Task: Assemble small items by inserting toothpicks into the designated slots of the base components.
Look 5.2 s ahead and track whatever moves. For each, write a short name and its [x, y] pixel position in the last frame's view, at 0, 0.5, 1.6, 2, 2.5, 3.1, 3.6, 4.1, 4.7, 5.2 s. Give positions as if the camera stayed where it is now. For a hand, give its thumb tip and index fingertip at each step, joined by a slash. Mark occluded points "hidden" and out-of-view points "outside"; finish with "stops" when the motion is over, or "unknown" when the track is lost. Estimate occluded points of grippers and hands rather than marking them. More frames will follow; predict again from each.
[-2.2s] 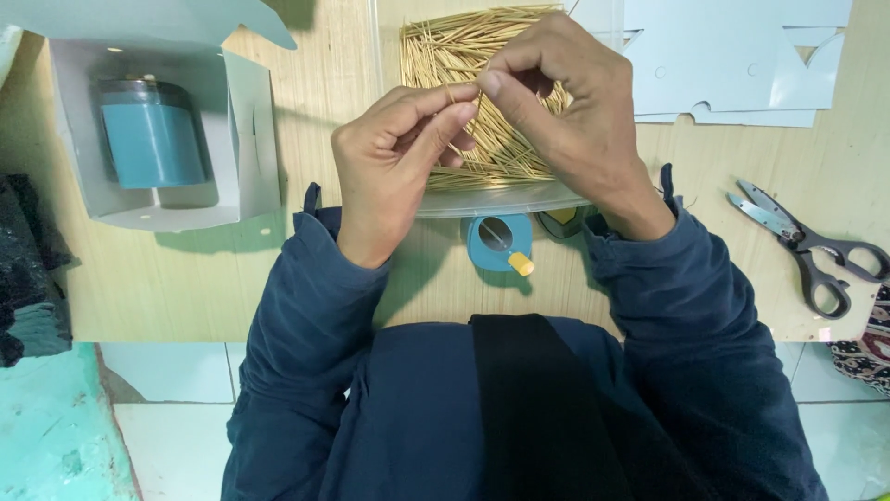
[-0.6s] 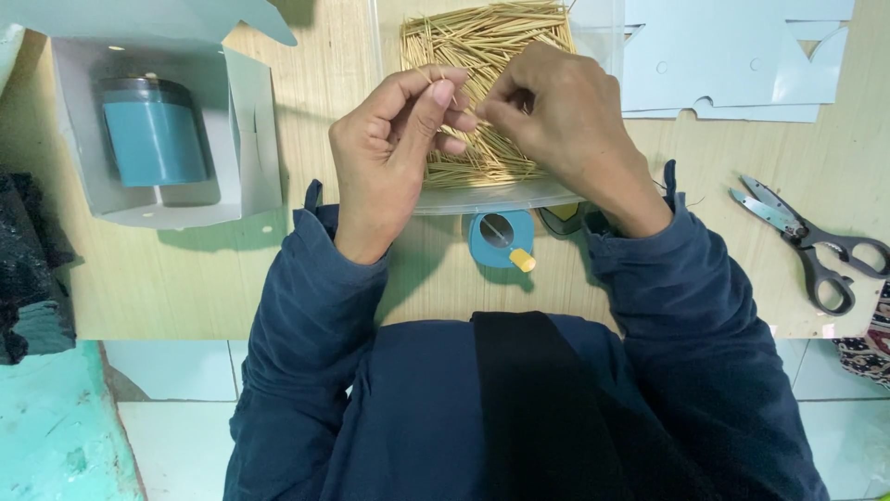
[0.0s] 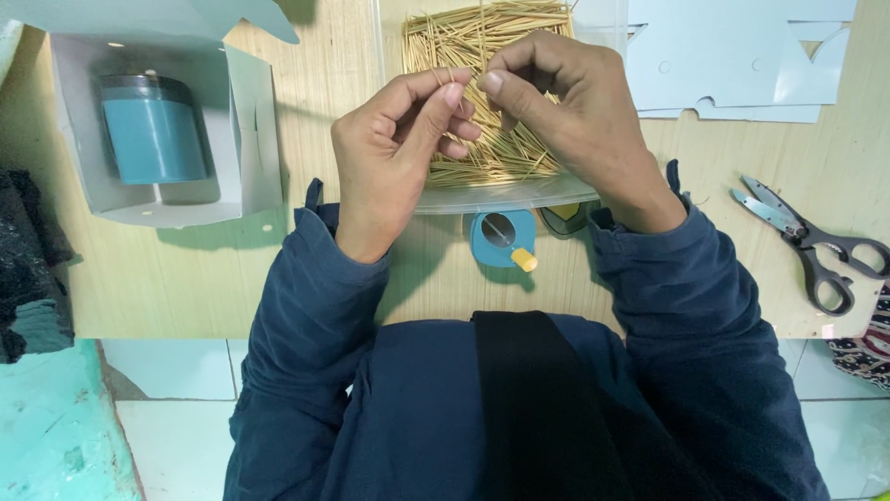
small bunch of wooden toothpicks: [449, 84] [481, 92] [491, 120] [503, 204] [509, 261] [513, 244] [486, 235] [490, 247] stops
left hand: [452, 93]/[466, 75] [479, 113]/[485, 107] [493, 139]/[498, 129] [513, 218]/[503, 223] [513, 263]/[515, 252] [514, 243]/[520, 228] [472, 235]/[489, 224] [478, 245]/[493, 228] [439, 105]/[454, 82] [446, 123]/[447, 87]
right hand: [483, 76]/[488, 91] [487, 81]/[490, 92] [495, 104]/[499, 100] [507, 189]/[496, 172] [508, 262]/[519, 252] [503, 245]/[521, 245] [499, 227]/[509, 232] [504, 238]/[511, 234] [473, 102]/[465, 96] [515, 99]/[520, 84]

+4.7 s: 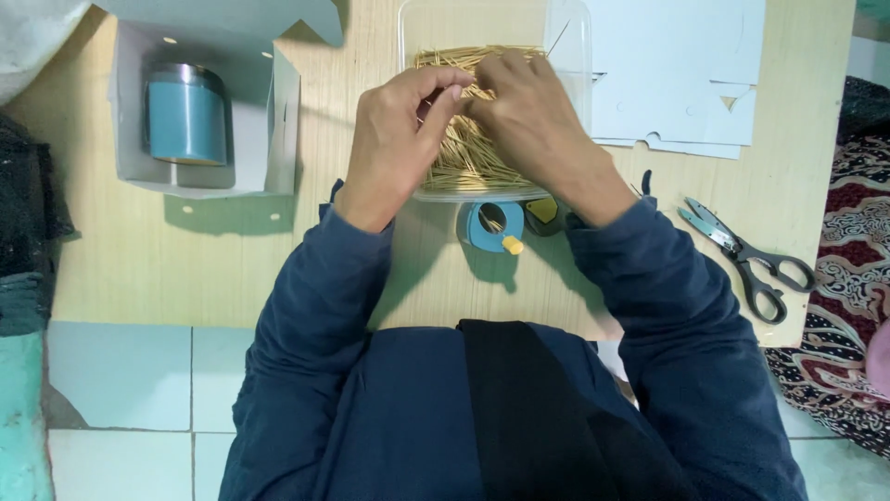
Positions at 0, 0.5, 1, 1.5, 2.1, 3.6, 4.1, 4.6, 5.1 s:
small bunch of wooden toothpicks: hidden hidden [422, 78] [452, 96] [486, 105] [458, 104] [463, 108] [493, 133] [516, 172]
left hand: [457, 90]/[468, 75] [462, 104]/[462, 80] [428, 80]/[423, 93] [457, 101]/[466, 90] [481, 119]/[481, 111] [467, 116]/[463, 109] [471, 120]/[465, 120] [494, 150]/[490, 143] [513, 194]/[513, 197]
right hand: [474, 109]/[468, 104] [513, 98]/[517, 88] [483, 145]/[497, 156] [502, 116]/[504, 130] [494, 102]/[493, 101] [474, 116]/[482, 129] [497, 108]/[503, 131] [495, 132]/[498, 134] [526, 158]/[526, 147]

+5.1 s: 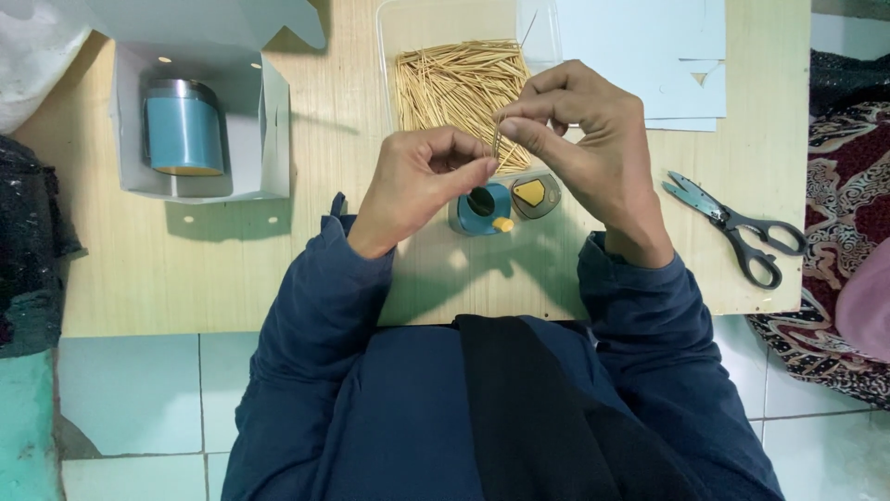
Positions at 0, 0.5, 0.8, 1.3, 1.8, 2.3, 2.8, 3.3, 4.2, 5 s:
small bunch of wooden toothpicks: [496, 145] [493, 178] [497, 181] [499, 196] [484, 200] stops
left hand: [495, 163]/[494, 166] [499, 195]/[502, 195] [503, 203]/[504, 210] [498, 199]/[504, 194] [475, 202]/[483, 189] [471, 205]/[477, 195] [472, 208]/[475, 197] [448, 108]/[453, 102] [453, 82]/[468, 52] [423, 81]/[443, 74]
right hand: [501, 123]/[501, 114] [497, 161]/[489, 128] [501, 171]/[489, 152] [506, 183]/[511, 172] [485, 192]/[498, 184] [488, 204]/[495, 187] [485, 206]/[497, 194] [489, 99]/[495, 98] [480, 71]/[465, 31] [516, 77]/[504, 86]

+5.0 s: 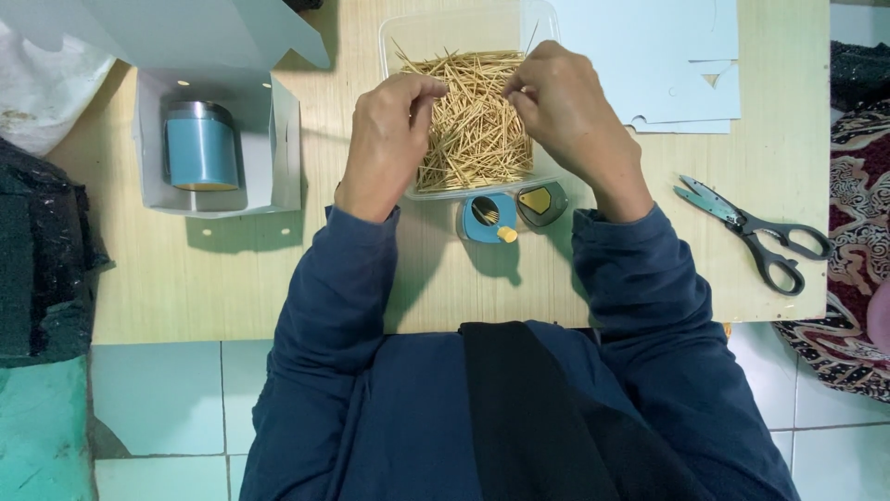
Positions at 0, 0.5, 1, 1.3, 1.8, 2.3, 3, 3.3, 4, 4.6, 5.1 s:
left hand: [426, 98]/[444, 90] [447, 123]/[461, 113] [445, 122]/[456, 109] [444, 122]/[458, 111] [440, 124]/[453, 109] [437, 117]/[450, 94] [442, 107]/[445, 108] [446, 109]/[449, 110] [427, 100]/[428, 94] [430, 101]/[430, 92] [445, 116]/[439, 101]
right hand: [518, 90]/[506, 99] [503, 128]/[511, 148] [487, 158]/[504, 157] [472, 162]/[498, 147] [486, 133]/[519, 138] [487, 126]/[547, 115] [492, 146]/[492, 89] [489, 109]/[496, 99] [466, 129]/[471, 129] [465, 102]/[464, 108] [443, 83]/[443, 90]

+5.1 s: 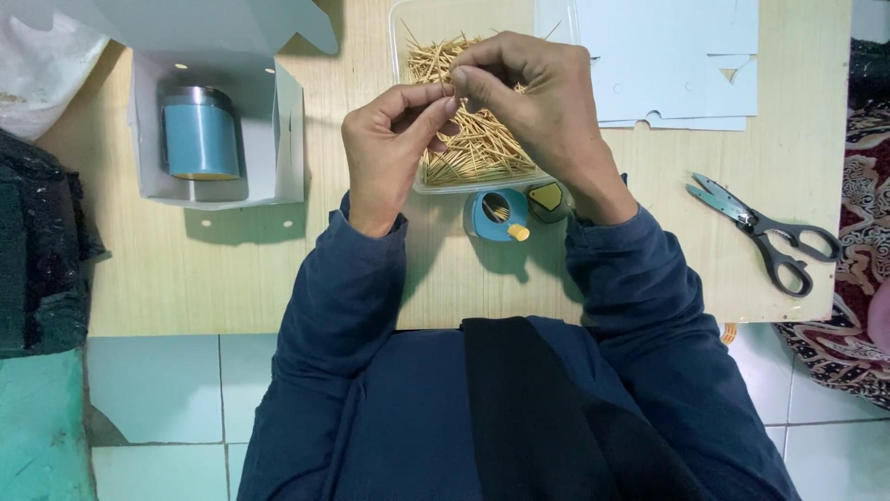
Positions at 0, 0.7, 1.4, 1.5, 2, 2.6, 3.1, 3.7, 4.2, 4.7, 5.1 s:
small bunch of wooden toothpicks: [451, 89] [420, 80] [458, 95] [456, 94] [442, 91] [446, 92] [455, 96] [487, 97] [480, 90] [475, 91] [471, 99]
left hand: [454, 107]/[449, 90] [422, 83]/[420, 75] [457, 111]/[459, 100] [454, 109]/[457, 98] [446, 99]/[442, 92] [451, 100]/[447, 95] [458, 104]/[454, 99] [466, 118]/[468, 107] [463, 113]/[460, 97] [465, 118]/[464, 104] [465, 121]/[464, 108]
right hand: [454, 71]/[454, 78] [448, 100]/[458, 104] [454, 65]/[463, 75] [451, 65]/[458, 73] [491, 87]/[493, 104] [513, 99]/[507, 118] [495, 102]/[486, 103] [479, 124]/[476, 129] [483, 96]/[488, 103] [479, 92]/[479, 95] [474, 98]/[475, 95]

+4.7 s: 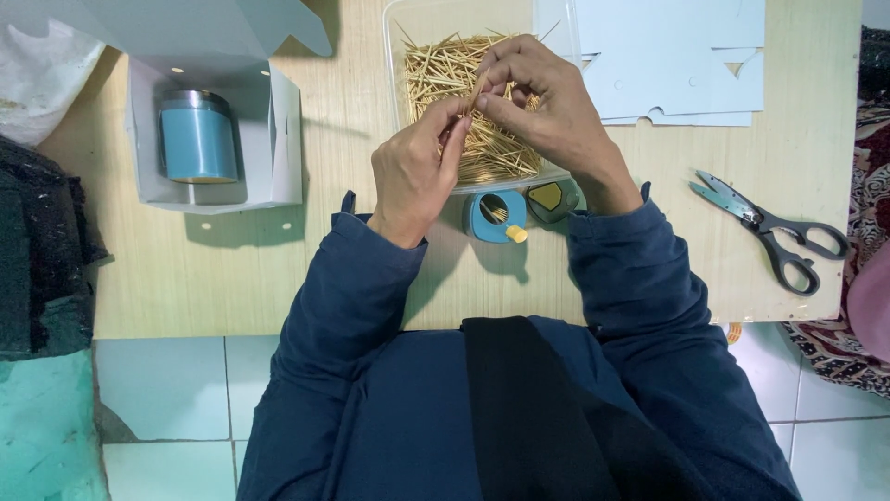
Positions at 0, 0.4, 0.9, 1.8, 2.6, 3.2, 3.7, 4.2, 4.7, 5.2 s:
small bunch of wooden toothpicks: [474, 95] [470, 103] [470, 111] [473, 116] [470, 117] [472, 116] [479, 113] [477, 117] [512, 186] [497, 204]
left hand: [465, 122]/[463, 108] [465, 125]/[463, 112] [470, 128]/[461, 131] [471, 128]/[468, 131] [469, 128]/[467, 130] [471, 131]/[465, 134] [481, 132]/[475, 110] [478, 132]/[478, 116] [508, 189]/[517, 174] [483, 169]/[505, 167]
right hand: [478, 96]/[478, 99] [473, 103]/[474, 99] [471, 110]/[468, 101] [472, 111]/[475, 114] [470, 115]/[476, 116] [475, 109]/[469, 108] [480, 97]/[485, 92] [477, 105]/[480, 99] [521, 185]/[528, 170] [500, 201]/[503, 201]

